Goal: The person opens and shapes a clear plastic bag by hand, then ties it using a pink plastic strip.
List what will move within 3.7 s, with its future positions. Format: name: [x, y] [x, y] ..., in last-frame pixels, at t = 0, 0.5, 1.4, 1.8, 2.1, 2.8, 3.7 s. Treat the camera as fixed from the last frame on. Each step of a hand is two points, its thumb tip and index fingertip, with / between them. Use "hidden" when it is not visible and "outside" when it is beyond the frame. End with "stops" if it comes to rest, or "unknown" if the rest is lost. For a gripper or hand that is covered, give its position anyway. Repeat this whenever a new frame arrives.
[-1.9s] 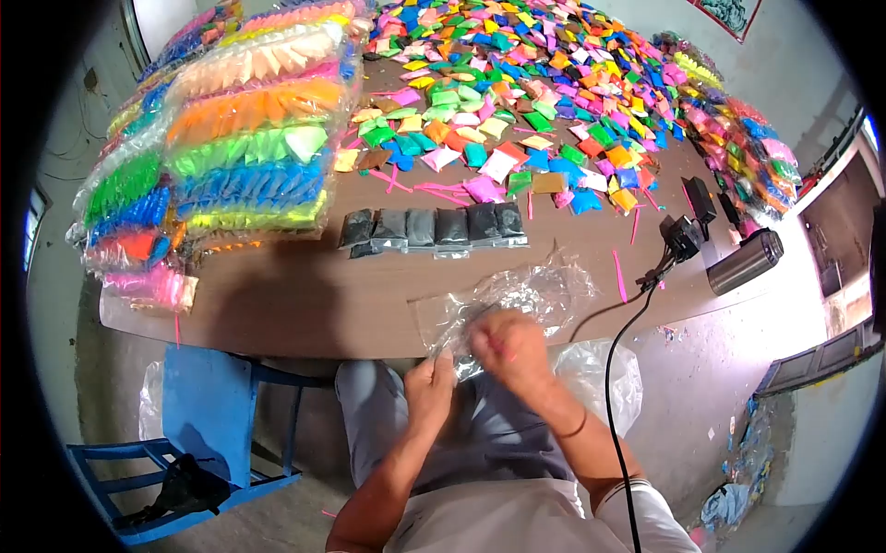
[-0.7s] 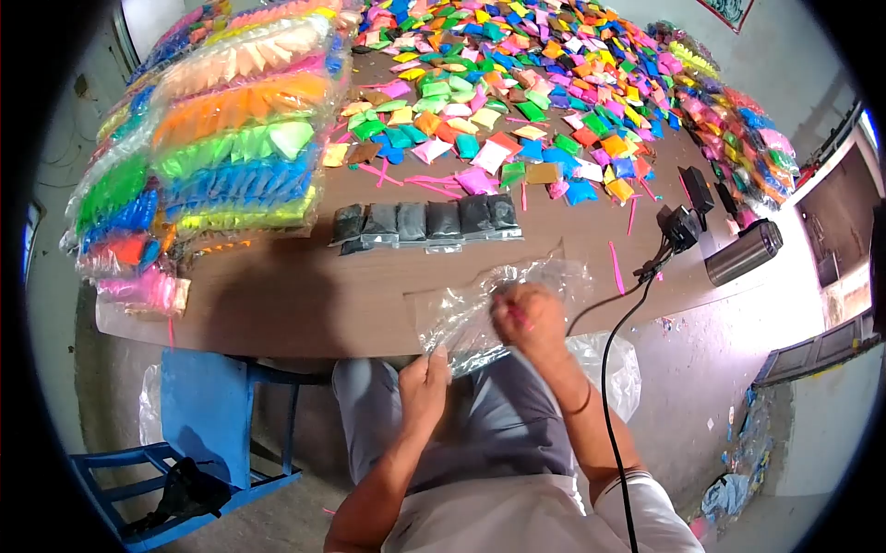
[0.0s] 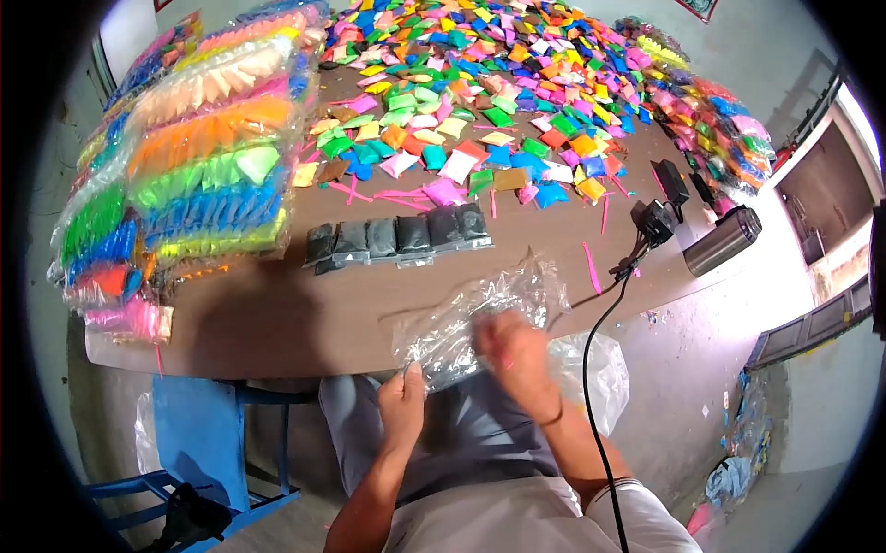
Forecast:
pink plastic strip: [507, 359] [539, 330] [494, 399] [542, 324] [538, 306] [534, 309] [533, 332]
right hand: [489, 329]/[497, 334] [528, 317]/[530, 318] [467, 370]/[472, 369] [534, 311]/[538, 315] [534, 291]/[537, 299] [524, 299]/[527, 297] [510, 326]/[516, 321]

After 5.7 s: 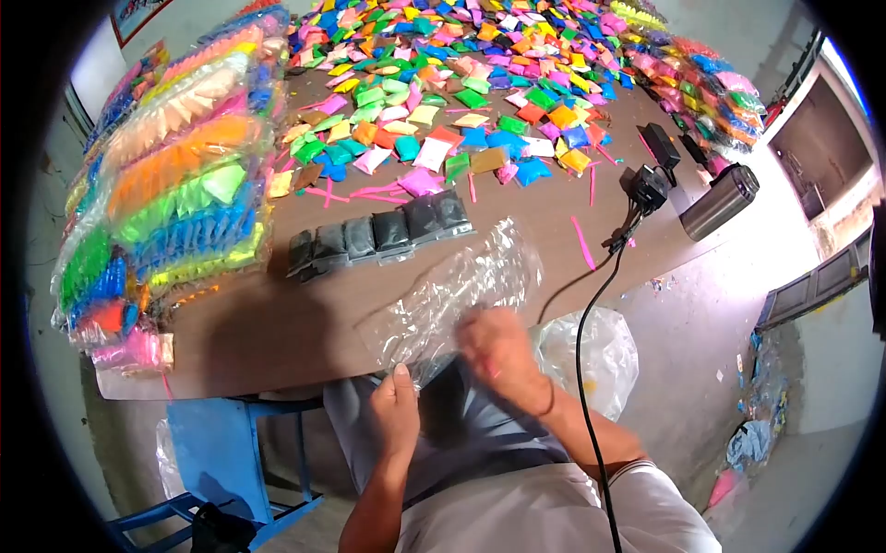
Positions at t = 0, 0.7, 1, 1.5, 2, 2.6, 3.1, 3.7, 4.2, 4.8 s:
clear plastic bag: [457, 301] [461, 305] [470, 303] [466, 304] [465, 305] [456, 304] [448, 319] [450, 340] [452, 349] [448, 333]
pink plastic strip: [487, 365] [520, 307] [460, 393] [488, 365] [500, 352] [544, 316] [525, 329] [559, 343] [560, 349] [554, 382]
left hand: [400, 367]/[411, 394] [397, 372]/[406, 397] [403, 371]/[413, 395] [399, 370]/[411, 391] [400, 366]/[412, 388] [395, 370]/[406, 391] [392, 389]/[404, 410] [388, 380]/[406, 394] [369, 385]/[390, 402] [377, 387]/[396, 401]
right hand: [466, 337]/[474, 340] [507, 292]/[511, 292] [444, 367]/[445, 361] [471, 344]/[476, 346] [486, 334]/[490, 337] [520, 301]/[522, 302] [488, 318]/[490, 324] [541, 350]/[539, 359] [530, 350]/[533, 361] [521, 369]/[515, 373]

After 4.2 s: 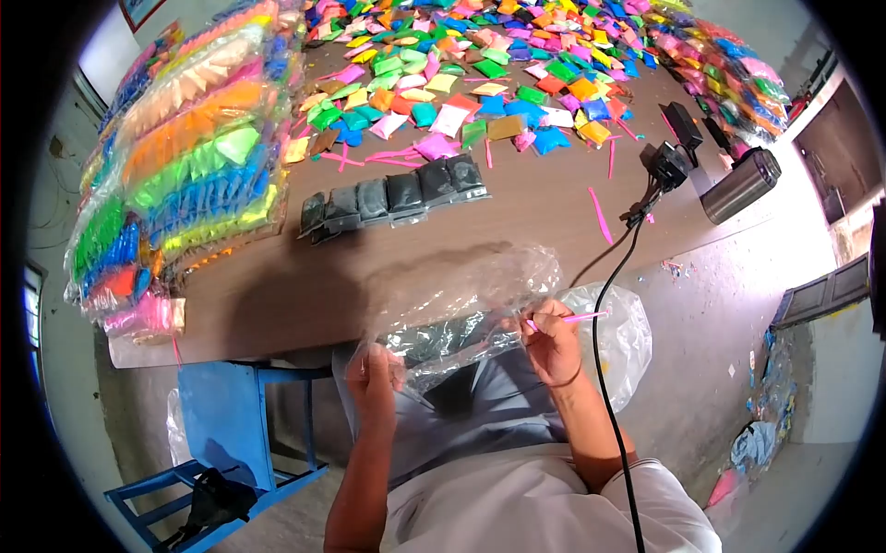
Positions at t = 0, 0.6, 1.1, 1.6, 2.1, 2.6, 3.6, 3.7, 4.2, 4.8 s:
clear plastic bag: [460, 312] [456, 296] [488, 304] [466, 307] [467, 302] [463, 296] [447, 262] [448, 262] [460, 257] [473, 265]
pink plastic strip: [570, 318] [563, 353] [522, 362] [523, 345] [539, 345] [547, 339] [514, 277] [485, 317] [499, 301] [497, 301]
left hand: [373, 346]/[394, 365] [381, 348]/[400, 364] [431, 359]/[429, 364] [442, 366]/[447, 369] [437, 357]/[444, 368] [419, 347]/[426, 367] [414, 327]/[412, 333] [414, 326]/[413, 335] [419, 330]/[416, 344] [419, 331]/[434, 360]
right hand: [539, 317]/[542, 329] [529, 337]/[523, 341] [489, 356]/[481, 358] [511, 353]/[506, 356] [533, 345]/[528, 353] [518, 333]/[513, 336] [491, 277]/[496, 278] [466, 305]/[473, 301] [481, 283]/[489, 282] [479, 295]/[480, 286]

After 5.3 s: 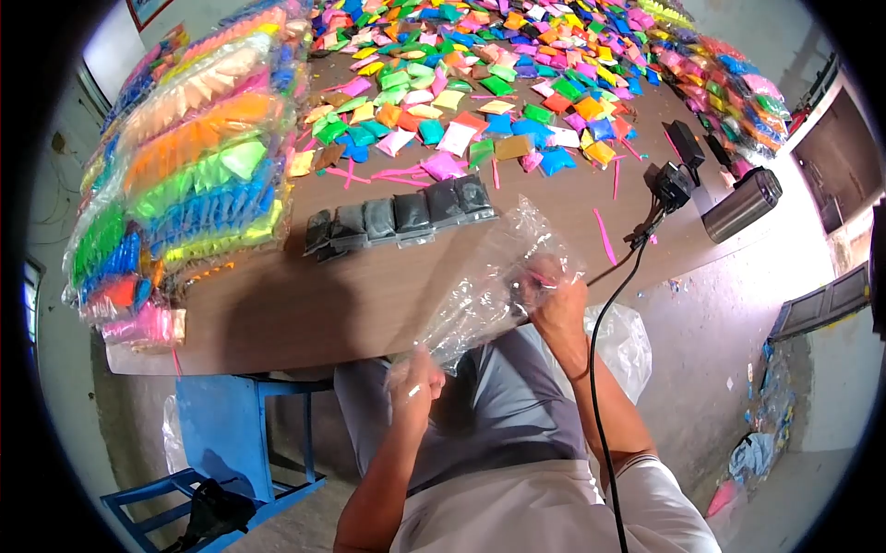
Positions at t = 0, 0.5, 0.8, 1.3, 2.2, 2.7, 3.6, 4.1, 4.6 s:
clear plastic bag: [482, 293] [471, 292] [466, 290] [456, 285] [457, 282] [454, 281] [457, 287] [459, 293] [439, 289]
pink plastic strip: [543, 281] [518, 282] [517, 262] [494, 284] [498, 260] [502, 254] [508, 250] [534, 260] [537, 205]
left hand: [420, 345]/[432, 377] [423, 345]/[427, 377] [423, 341]/[424, 374] [422, 348]/[421, 379] [422, 345]/[421, 376] [425, 350]/[423, 378] [422, 354]/[419, 386] [412, 355]/[410, 390] [417, 360]/[411, 394]
right hand: [523, 284]/[527, 270] [499, 292]/[494, 278] [503, 264]/[502, 256] [481, 274]/[483, 271] [496, 257]/[493, 246] [479, 259]/[477, 247] [485, 254]/[483, 245] [494, 258]/[497, 261] [489, 197]/[491, 212]

